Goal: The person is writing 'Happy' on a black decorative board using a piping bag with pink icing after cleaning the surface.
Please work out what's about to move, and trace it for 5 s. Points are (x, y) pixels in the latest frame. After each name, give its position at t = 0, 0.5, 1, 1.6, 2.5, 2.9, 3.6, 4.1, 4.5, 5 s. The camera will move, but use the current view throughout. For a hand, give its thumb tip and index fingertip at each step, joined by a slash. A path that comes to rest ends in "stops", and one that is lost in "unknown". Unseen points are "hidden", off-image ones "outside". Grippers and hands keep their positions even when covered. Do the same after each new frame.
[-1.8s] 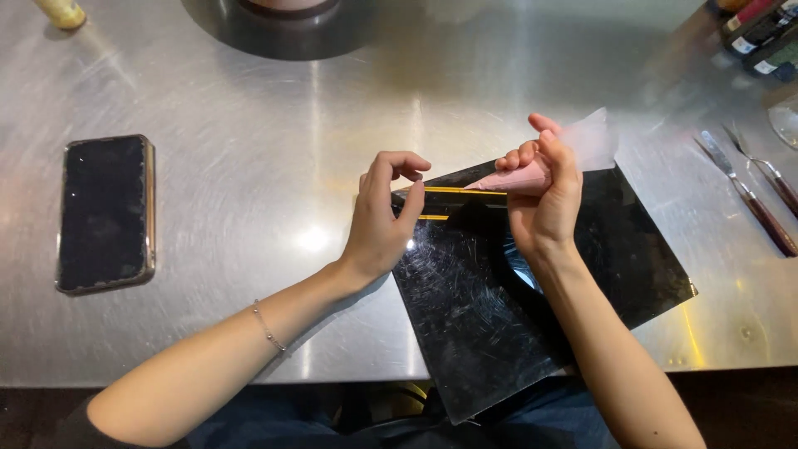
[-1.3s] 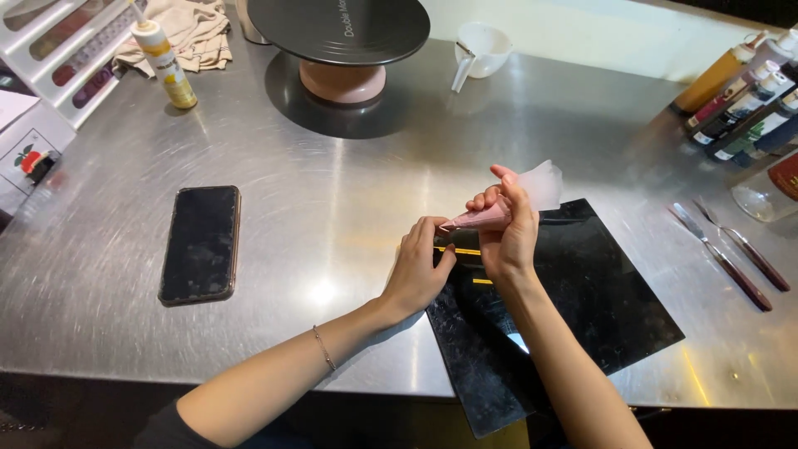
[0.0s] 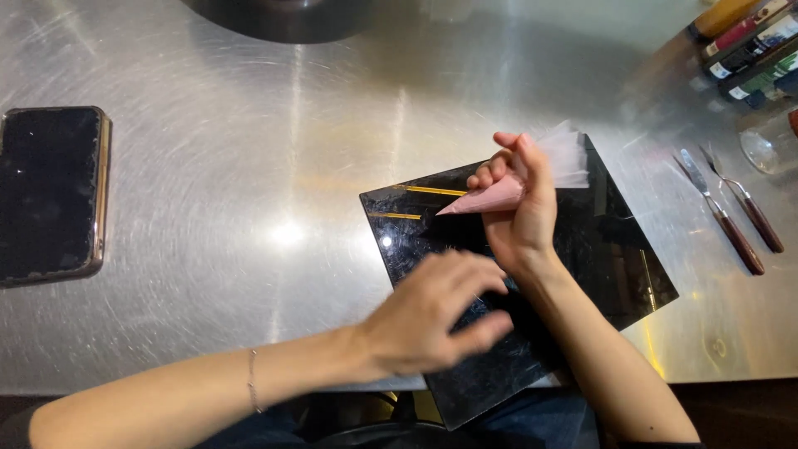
piping bag with pink icing: (511, 188) (550, 173) (544, 175) (467, 188) (479, 191) (475, 195) (468, 198) (468, 198) (468, 198) (505, 181)
left hand: (507, 325)/(503, 295) (387, 167)/(391, 165) (442, 229)/(447, 206) (452, 282)/(447, 230) (479, 297)/(448, 211) (478, 301)/(444, 213) (473, 304)/(440, 220) (472, 304)/(443, 225) (471, 302)/(441, 223) (488, 341)/(477, 245)
right hand: (523, 139)/(498, 141) (580, 125)/(554, 121) (576, 127)/(548, 123) (470, 144)/(452, 150) (479, 149)/(455, 158) (475, 154)/(452, 163) (467, 155)/(444, 168) (468, 155)/(444, 169) (470, 154)/(444, 168) (514, 133)/(488, 139)

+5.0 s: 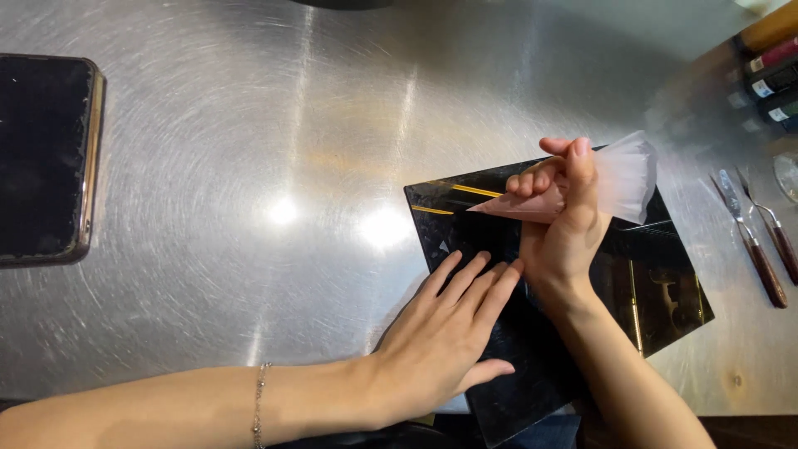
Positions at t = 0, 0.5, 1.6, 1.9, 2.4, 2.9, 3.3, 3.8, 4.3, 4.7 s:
piping bag with pink icing: (561, 197) (523, 190) (496, 201) (496, 200) (497, 199) (499, 198) (499, 199) (501, 199) stops
left hand: (517, 370)/(519, 265) (522, 339)/(473, 230) (502, 320)/(459, 215) (503, 321)/(459, 215) (502, 318)/(459, 214) (501, 316)/(462, 210) stops
right hand: (584, 145)/(544, 147) (542, 140)/(504, 145) (509, 150)/(473, 162) (509, 150)/(474, 161) (513, 148)/(478, 158) (513, 149)/(481, 158) (517, 149)/(482, 157) (518, 148)/(482, 157) (523, 148)/(485, 156) (526, 151)/(488, 156)

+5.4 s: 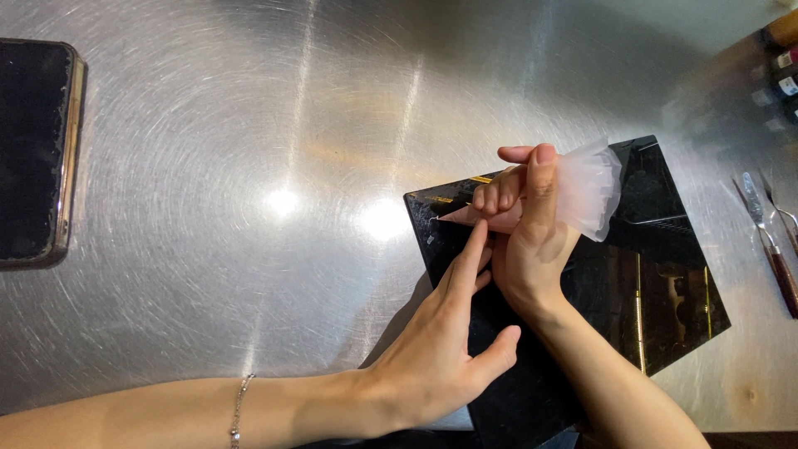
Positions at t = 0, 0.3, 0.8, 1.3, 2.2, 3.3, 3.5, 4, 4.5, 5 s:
right hand: (551, 152)/(506, 158) (549, 152)/(506, 161) (549, 152)/(504, 162) (549, 151)/(504, 163) (548, 151)/(504, 165) (546, 152)/(500, 168) (544, 152)/(500, 167) (542, 152)/(498, 169) stops

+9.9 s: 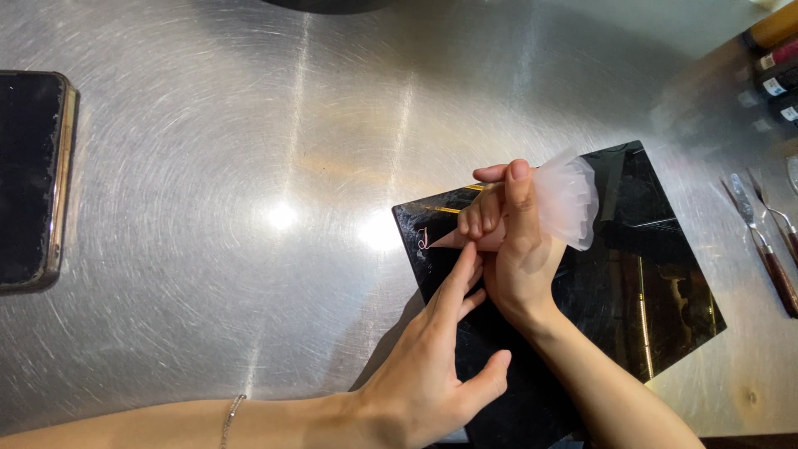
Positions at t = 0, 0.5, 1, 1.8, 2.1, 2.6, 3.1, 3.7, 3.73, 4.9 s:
piping bag with pink icing: (506, 221) (571, 211) (616, 192) (619, 199) (572, 200) (524, 203) (512, 210) (501, 213) stops
glossy black square board: (555, 287) (555, 287) (569, 317) (578, 326) (559, 309) (553, 300) stops
left hand: (506, 358)/(471, 241) (505, 356)/(494, 261) (481, 428)/(515, 319) (521, 381)/(532, 321) (501, 420)/(510, 319) (500, 336)/(471, 252) (514, 352)/(478, 227) (514, 362)/(463, 230) stops
right hand: (522, 166)/(480, 180) (608, 156)/(558, 155) (668, 125)/(620, 119) (681, 131)/(630, 129) (602, 134)/(560, 138) (554, 149)/(506, 152) (535, 156)/(490, 166) (517, 158)/(475, 170) stops

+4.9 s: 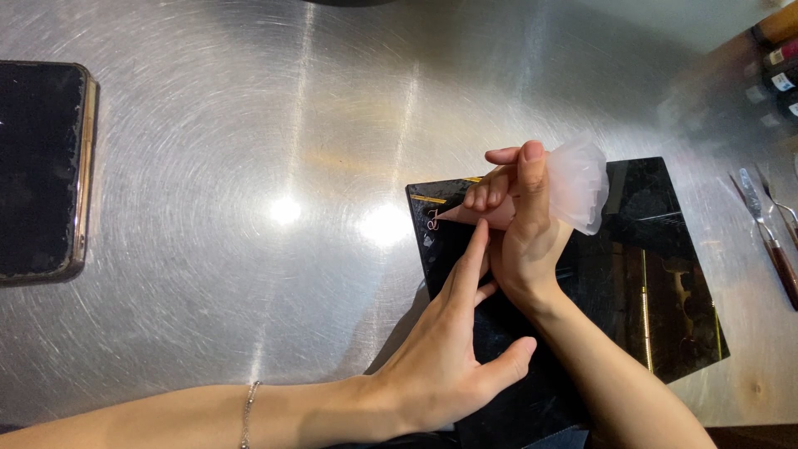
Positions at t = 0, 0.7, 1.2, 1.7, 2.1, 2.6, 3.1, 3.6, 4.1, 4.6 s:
right hand: (535, 149)/(492, 162) (539, 148)/(495, 161) (542, 148)/(497, 160) (545, 149)/(499, 161) (545, 148)/(499, 159) (550, 148)/(504, 159) (555, 148)/(505, 158) (551, 146)/(502, 156) stops

